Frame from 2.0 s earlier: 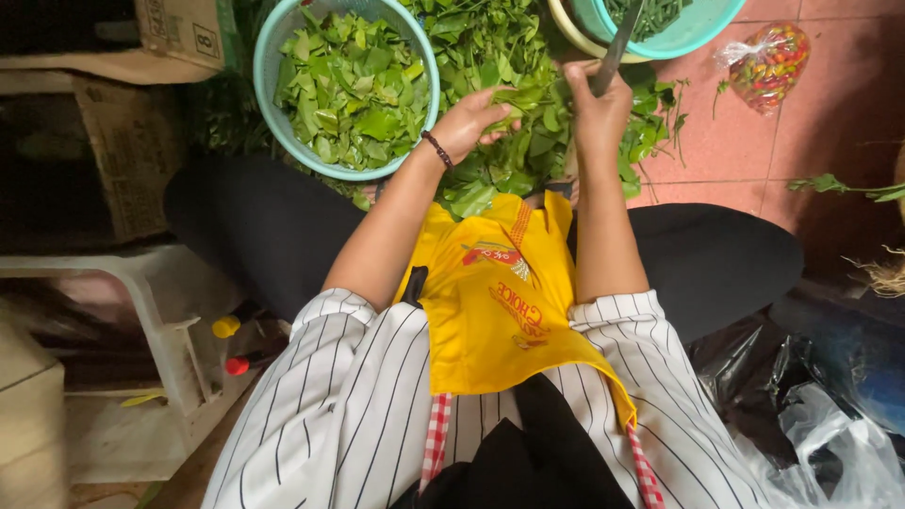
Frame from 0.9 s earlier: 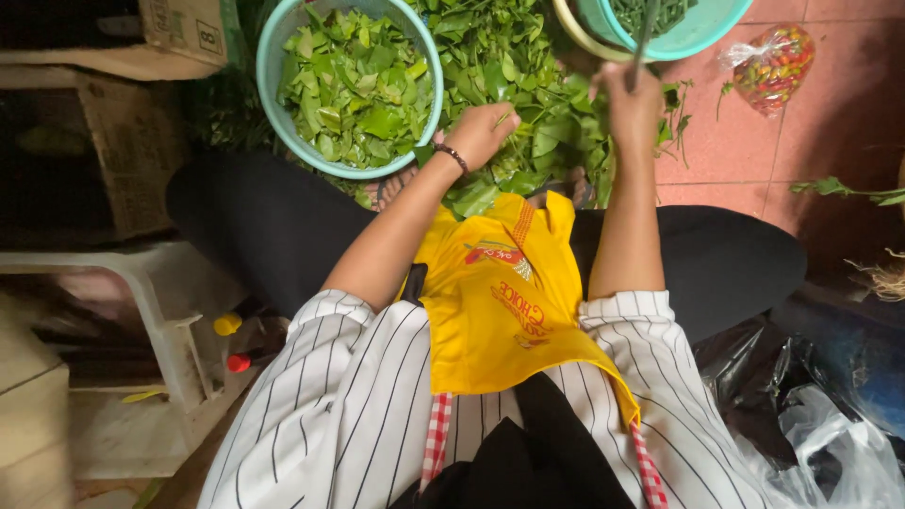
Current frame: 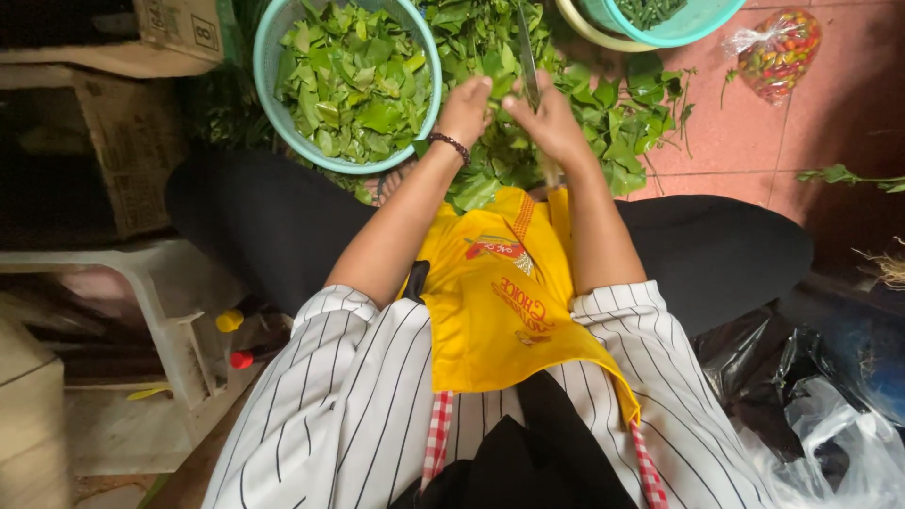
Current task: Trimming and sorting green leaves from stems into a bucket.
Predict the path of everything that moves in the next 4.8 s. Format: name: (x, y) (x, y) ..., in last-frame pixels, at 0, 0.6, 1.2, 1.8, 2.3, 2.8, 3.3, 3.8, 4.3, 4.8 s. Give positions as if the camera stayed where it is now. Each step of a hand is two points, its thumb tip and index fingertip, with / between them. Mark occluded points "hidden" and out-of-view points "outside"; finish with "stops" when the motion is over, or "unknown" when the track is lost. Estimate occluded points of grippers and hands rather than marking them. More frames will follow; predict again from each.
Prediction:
white-handled knife: (534, 93) (600, 84) (565, 80) (620, 62) (554, 88) (621, 96) (515, 102) (523, 80) (604, 81) (578, 66)
green leafy sprig: (501, 88) (585, 79) (542, 94) (577, 51) hidden hidden hidden hidden hidden hidden
small leafy sprig: hidden hidden hidden hidden hidden hidden hidden (488, 78) (420, 35) (416, 48)
left hand: (488, 77)/(497, 90) (358, 44)/(351, 46) (537, 105)/(531, 105) (508, 109)/(511, 94) (490, 92)/(494, 86) (405, 63)/(406, 64) (380, 64)/(372, 62) (492, 85)/(497, 68) (427, 38)/(422, 24) (419, 50)/(419, 40)
right hand: (505, 101)/(516, 91) (609, 47)/(593, 55) (552, 65)/(543, 81) (611, 49)/(608, 46) (560, 74)/(541, 58) (588, 67)/(652, 54) (502, 109)/(509, 96) (495, 89)/(494, 91) (579, 82)/(588, 72) (546, 53)/(551, 52)

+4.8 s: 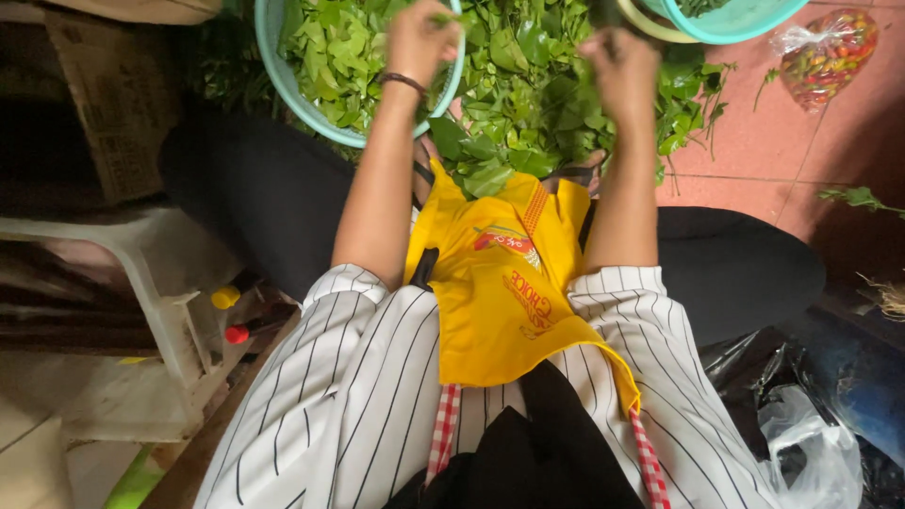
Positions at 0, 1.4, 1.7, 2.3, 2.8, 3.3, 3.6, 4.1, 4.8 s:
white-handled knife: (618, 64) (520, 64) (549, 42) (634, 48) (574, 62) (604, 56) (672, 47) (618, 53) (615, 52)
thin stem with green leaves: hidden hidden hidden (594, 67) (551, 65) (561, 73) (579, 55) (562, 87) (576, 72)
left hand: (453, 23)/(454, 13) (503, 73)/(498, 76) (502, 75)/(497, 80) (441, 16)/(440, 17) (538, 75)/(515, 42) (548, 105)/(559, 74) (542, 96)/(551, 75) (566, 92)/(545, 107) (565, 67)/(553, 93)
right hand: (587, 46)/(592, 44) (524, 62)/(520, 73) (555, 38)/(545, 54) (609, 37)/(614, 44) (546, 52)/(555, 61) (576, 43)/(566, 43) (649, 20)/(643, 34) (591, 36)/(589, 45) (596, 32)/(593, 43)

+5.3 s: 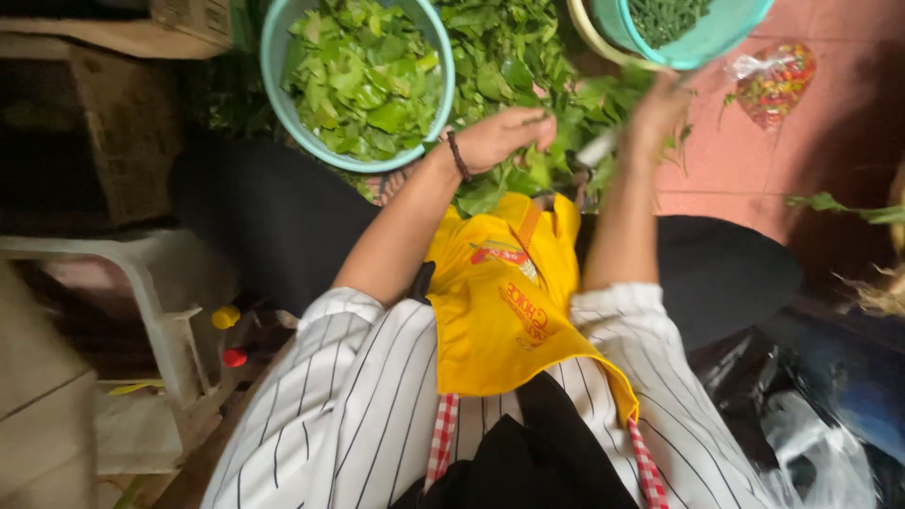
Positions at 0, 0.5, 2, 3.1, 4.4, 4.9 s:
white-handled knife: (648, 107) (529, 112) (559, 99) (664, 90) (571, 99) (576, 100)
thin stem with green leaves: (601, 99) (492, 84) hidden hidden hidden hidden
sprig with pale green leaves: hidden hidden hidden (530, 127) (531, 103) (541, 106)
left hand: (550, 125)/(544, 149) (466, 53)/(478, 63) (459, 59)/(461, 56) (516, 90)/(529, 103) (525, 94)/(535, 79) (532, 109)/(534, 98)
right hand: (667, 68)/(657, 75) (512, 109)/(517, 107) (534, 106)/(543, 106) (659, 62)/(664, 71) (551, 82)/(546, 85) (557, 86)/(563, 95)

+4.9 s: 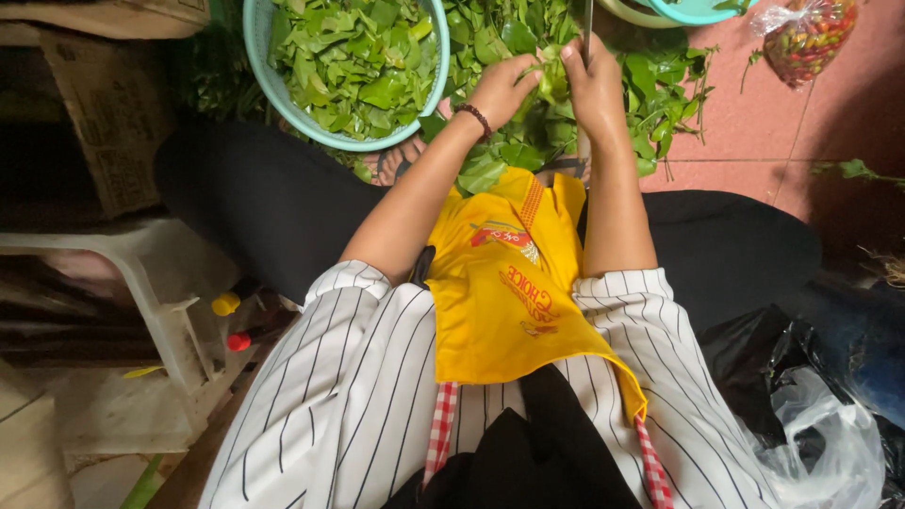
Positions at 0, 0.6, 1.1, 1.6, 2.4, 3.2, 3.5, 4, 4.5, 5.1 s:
white-handled knife: (587, 64) (634, 63) (553, 67) (628, 51) (618, 48) (659, 38) (626, 36) (473, 94) (374, 109) (472, 64)
sprig with pale green leaves: (549, 71) (511, 70) (492, 53) (351, 14) hidden hidden hidden hidden hidden hidden
left hand: (539, 75)/(541, 62) (508, 44)/(518, 49) (465, 41)/(475, 40) (340, 4)/(320, 3) (536, 88)/(530, 93) (306, 50)/(290, 51) (289, 36)/(279, 24) (312, 39)/(299, 40) (319, 103)/(329, 73) (430, 181)/(423, 179)
right hand: (566, 48)/(572, 58) (629, 63)/(641, 37) (522, 61)/(525, 63) (603, 34)/(595, 36) (602, 34)/(618, 25) (633, 30)/(639, 21) (601, 36)/(606, 26) (456, 59)/(437, 62) (357, 80)/(359, 95) (438, 47)/(450, 50)

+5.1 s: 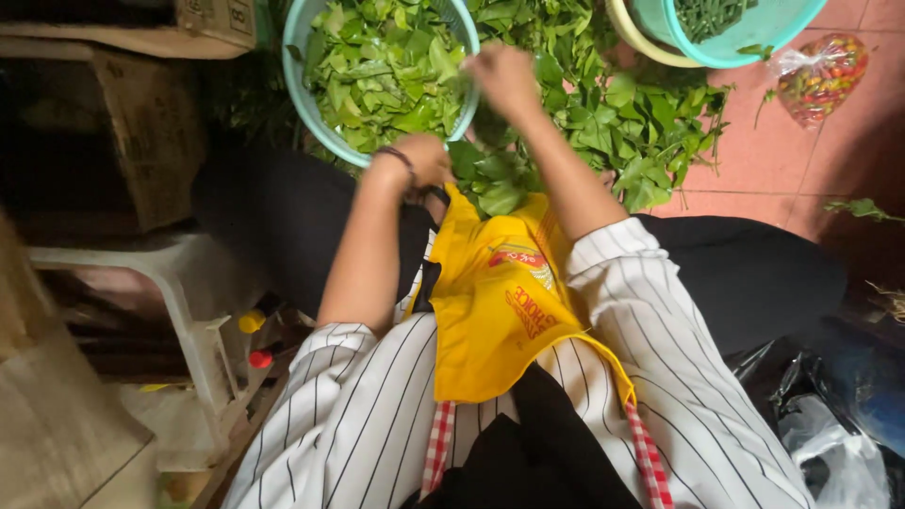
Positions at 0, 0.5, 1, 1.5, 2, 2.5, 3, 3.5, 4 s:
white-handled knife: (495, 78) (584, 31) (598, 55) (593, 74) (554, 104) (608, 89) (582, 93) (595, 94) (690, 85)
long leafy stem: hidden hidden outside (583, 42) (529, 41) (554, 88) (522, 95) (534, 127) (412, 53)
left hand: (449, 184)/(442, 182) (490, 191)/(488, 187) (495, 161)/(498, 153) (520, 105)/(526, 75) (497, 76)/(485, 59) (515, 98)/(503, 87) (498, 89)/(496, 86) (538, 130)/(529, 142) (394, 26)/(405, 45)
right hand: (465, 61)/(475, 65) (575, 39)/outside (586, 42)/(604, 32) (565, 67)/(575, 66) (530, 97)/(519, 85) (583, 75)/(586, 83) (549, 94)/(563, 103) (574, 82)/(578, 98) (657, 81)/(688, 60)

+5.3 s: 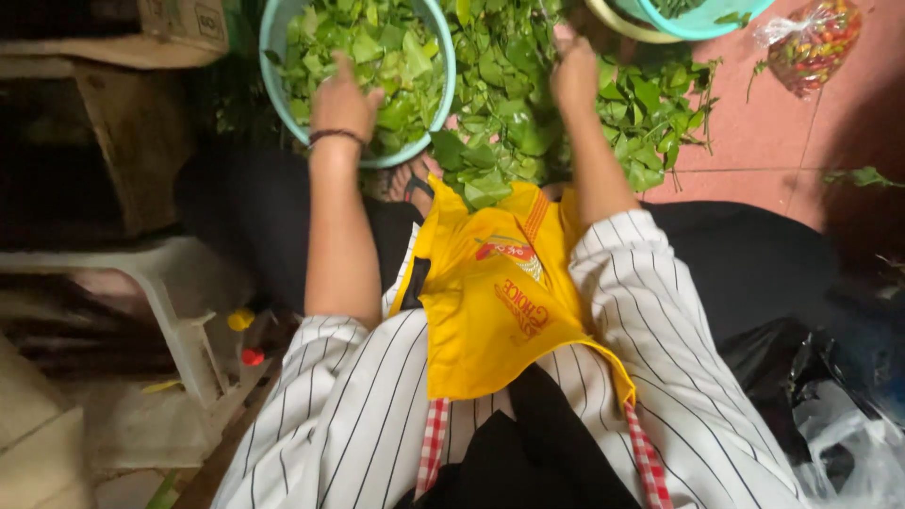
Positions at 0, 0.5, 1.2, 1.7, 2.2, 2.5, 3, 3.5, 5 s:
white-handled knife: (563, 54) (578, 63) (501, 80) (592, 41) (565, 65) (576, 64) (605, 67) (543, 94) (525, 103)
sprig with large broad leaves: hidden hidden hidden (552, 34) (531, 66) (524, 63) (524, 71) (506, 77) hidden
left hand: (378, 93)/(340, 62) (394, 119)/(374, 89) (360, 90)/(310, 56) (380, 83)/(350, 37) (501, 96)/(501, 62) (460, 59)/(470, 66) (495, 104)/(490, 85) (499, 101)/(504, 104) (391, 82)/(382, 81)
right hand: (560, 59)/(555, 38) (571, 62)/(579, 47) (488, 91)/(495, 49) (571, 27)/(564, 23) (533, 62)/(527, 51) (549, 54)/(544, 49) (583, 46)/(590, 46) (518, 90)/(525, 97) (511, 100)/(515, 77)

